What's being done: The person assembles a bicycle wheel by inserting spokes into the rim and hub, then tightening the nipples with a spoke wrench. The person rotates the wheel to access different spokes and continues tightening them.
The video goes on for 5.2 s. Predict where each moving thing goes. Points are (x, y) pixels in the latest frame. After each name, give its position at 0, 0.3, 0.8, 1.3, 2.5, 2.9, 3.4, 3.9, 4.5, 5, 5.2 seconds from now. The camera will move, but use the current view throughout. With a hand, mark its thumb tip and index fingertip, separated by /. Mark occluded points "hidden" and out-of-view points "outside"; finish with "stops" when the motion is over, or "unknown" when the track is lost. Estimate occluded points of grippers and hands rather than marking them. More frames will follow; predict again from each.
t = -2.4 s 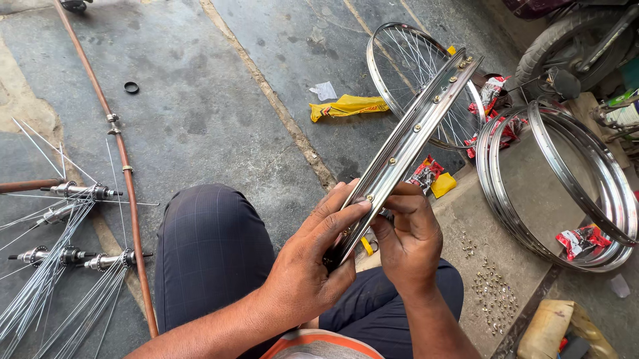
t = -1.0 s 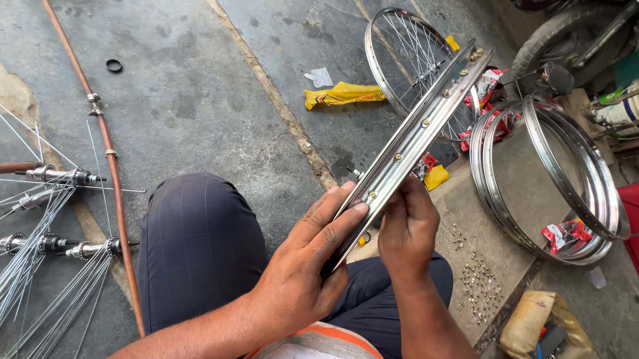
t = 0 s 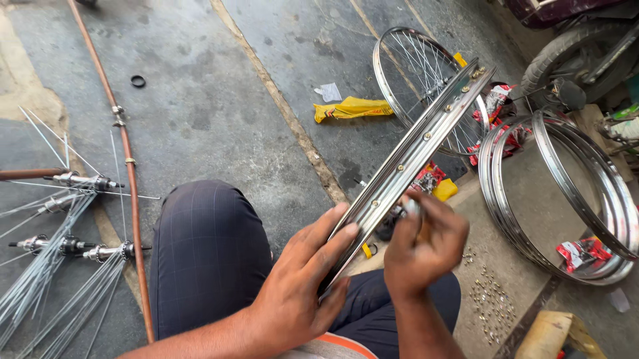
chrome spoked bicycle wheel: (409, 168) (409, 167) (408, 160) (408, 149) (411, 144) (412, 146) (410, 146) (408, 147) (415, 144) (407, 154) (406, 154)
small metal spoke wrench: (410, 207) hidden hidden hidden (384, 204) (385, 204) (382, 204) hidden hidden (364, 208) (376, 211)
left hand: (342, 278)/(351, 226) (329, 275)/(351, 222) (342, 238)/(361, 176) (335, 239)/(360, 182) (346, 243)/(366, 186) (346, 245)/(367, 189) (344, 244)/(366, 189) (342, 245)/(363, 187) (336, 249)/(353, 192) (331, 244)/(358, 181) (332, 249)/(355, 182)
right hand: (404, 205)/(415, 198) (363, 215)/(358, 203) (350, 186)/(356, 166) (351, 184)/(356, 160) (369, 189)/(386, 170) (363, 197)/(384, 177) (360, 196)/(386, 174) (370, 194)/(372, 177) (366, 192)/(356, 186) (346, 199)/(353, 177) (355, 205)/(376, 180)

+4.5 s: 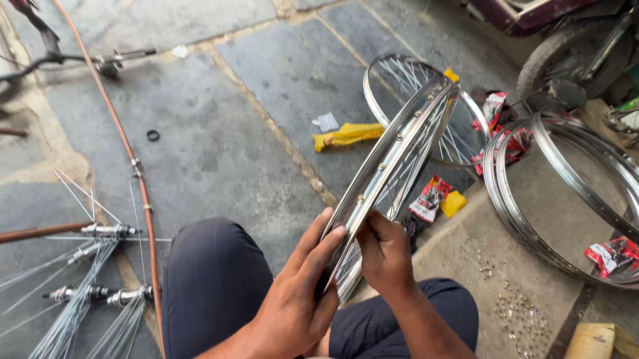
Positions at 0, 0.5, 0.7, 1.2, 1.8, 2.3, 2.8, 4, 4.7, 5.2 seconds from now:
chrome spoked bicycle wheel: (391, 179) (384, 189) (385, 189) (384, 182) (385, 184) (378, 184) (377, 185) (375, 184) (388, 188) (384, 188)
left hand: (329, 285)/(338, 229) (324, 281)/(340, 219) (326, 285)/(340, 219) (329, 284)/(341, 229) (332, 286)/(346, 233) (329, 287)/(339, 234) (327, 290)/(339, 237) (329, 293)/(342, 243) (322, 304)/(333, 256) (327, 283)/(336, 228)
right hand: (357, 226)/(347, 221) (340, 234)/(344, 213) (347, 240)/(364, 214) (341, 232)/(364, 209) (338, 234)/(345, 215) (339, 239)/(344, 218) (339, 250)/(346, 225) (351, 257)/(360, 237) (350, 247)/(346, 239) (352, 219)/(345, 209)

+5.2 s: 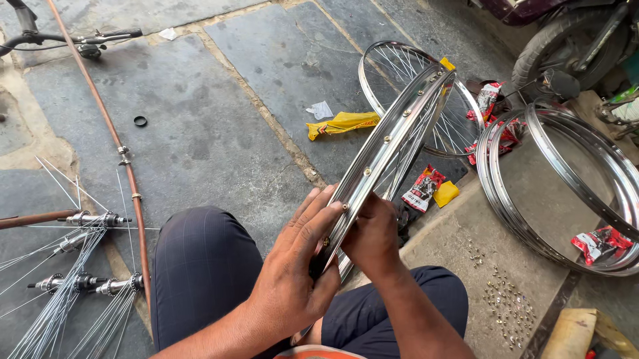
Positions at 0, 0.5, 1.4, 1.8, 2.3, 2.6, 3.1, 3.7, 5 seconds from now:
left hand: (326, 261)/(336, 206) (327, 262)/(342, 210) (326, 263)/(342, 211) (326, 262)/(340, 212) (324, 261)/(338, 210) (326, 262)/(337, 210) (325, 262)/(334, 210) (328, 264)/(335, 212) (324, 278)/(326, 228)
right hand: (351, 197)/(344, 187) (333, 210)/(337, 189) (336, 211)/(337, 192) (336, 209)/(352, 186) (334, 210)/(346, 188) (346, 224)/(356, 201) (347, 228)/(356, 193) (334, 214)/(355, 201) (354, 223)/(359, 214)

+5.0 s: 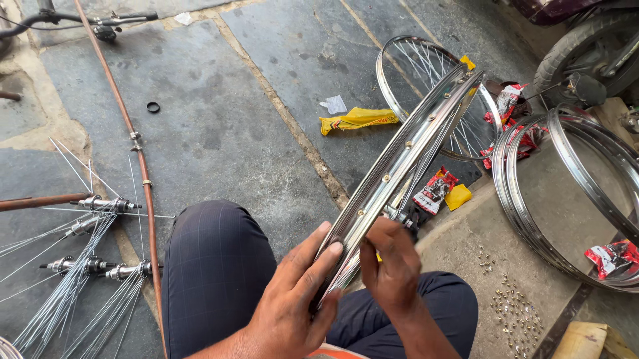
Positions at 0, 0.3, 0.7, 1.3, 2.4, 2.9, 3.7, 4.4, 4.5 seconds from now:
chrome spoked bicycle wheel: (401, 175) (393, 178) (392, 177) (395, 181) (388, 173) (385, 174) (389, 174) (394, 178) (395, 178)
left hand: (334, 294)/(338, 244) (334, 272)/(346, 210) (331, 275)/(348, 212) (333, 273)/(345, 214) (333, 270)/(346, 221) (329, 271)/(346, 223) (342, 275)/(333, 203) (352, 282)/(336, 206) (352, 283)/(338, 205)
right hand: (366, 239)/(371, 231) (370, 215)/(366, 202) (345, 213)/(356, 198) (355, 241)/(373, 217) (346, 210)/(356, 199) (343, 214)/(349, 194) (366, 236)/(376, 219) (373, 229)/(376, 204) (382, 231)/(381, 204)

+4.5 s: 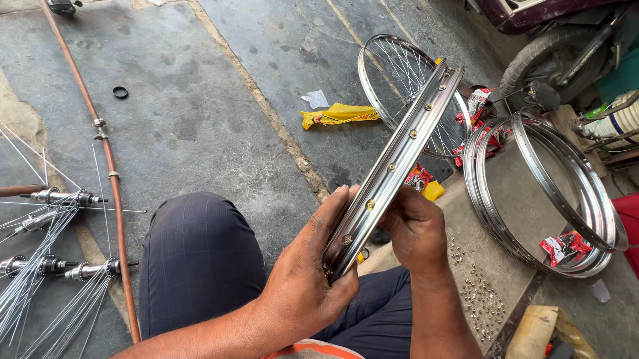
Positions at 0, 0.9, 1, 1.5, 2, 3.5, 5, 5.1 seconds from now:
chrome spoked bicycle wheel: (396, 162) (394, 166) (396, 163) (395, 165) (390, 157) (382, 161) (382, 154) (385, 156)
small metal spoke wrench: hidden (377, 201) (376, 202) (368, 212) (362, 209) hidden (370, 200) (371, 200)
left hand: (350, 268)/(337, 189) (335, 264)/(348, 198) (339, 265)/(354, 196) (333, 267)/(350, 199) (336, 253)/(346, 199) (327, 253)/(341, 200) (330, 250)/(333, 196) (332, 258)/(330, 204)
right hand: (378, 216)/(377, 189) (371, 204)/(379, 193) (367, 200)/(374, 191) (363, 209)/(365, 195) (349, 212)/(364, 189) (357, 194)/(349, 178) (355, 184)/(364, 175) (371, 202)/(379, 194)

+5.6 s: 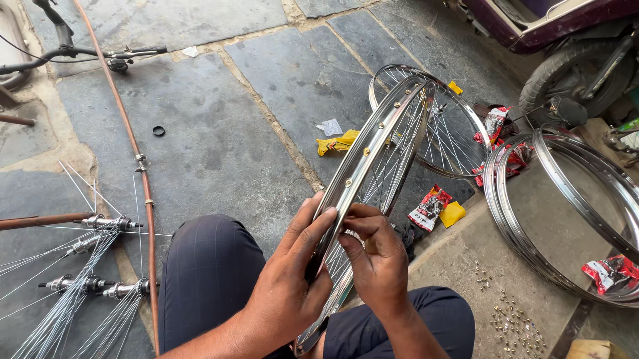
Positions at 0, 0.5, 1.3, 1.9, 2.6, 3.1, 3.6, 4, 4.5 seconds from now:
chrome spoked bicycle wheel: (371, 184) (380, 181) (439, 194) (453, 205) (420, 179) (407, 179) (413, 176) (408, 178) (402, 181)
small metal spoke wrench: (349, 234) (353, 226) (398, 249) hidden hidden (388, 247) (390, 248) (388, 251) (385, 254)
left hand: (319, 271)/(329, 211) (321, 270)/(334, 212) (384, 291)/(400, 229) (383, 301)/(414, 237) (363, 283)/(375, 234) (361, 284)/(372, 234) (359, 283)/(370, 236) (355, 284)/(356, 221) (355, 286)/(351, 216)
right hand: (344, 232)/(351, 212) (337, 232)/(354, 213) (384, 251)/(398, 223) (398, 260)/(412, 238) (376, 246)/(393, 224) (379, 252)/(393, 232) (380, 250)/(393, 228) (357, 240)/(372, 214) (364, 244)/(378, 238)

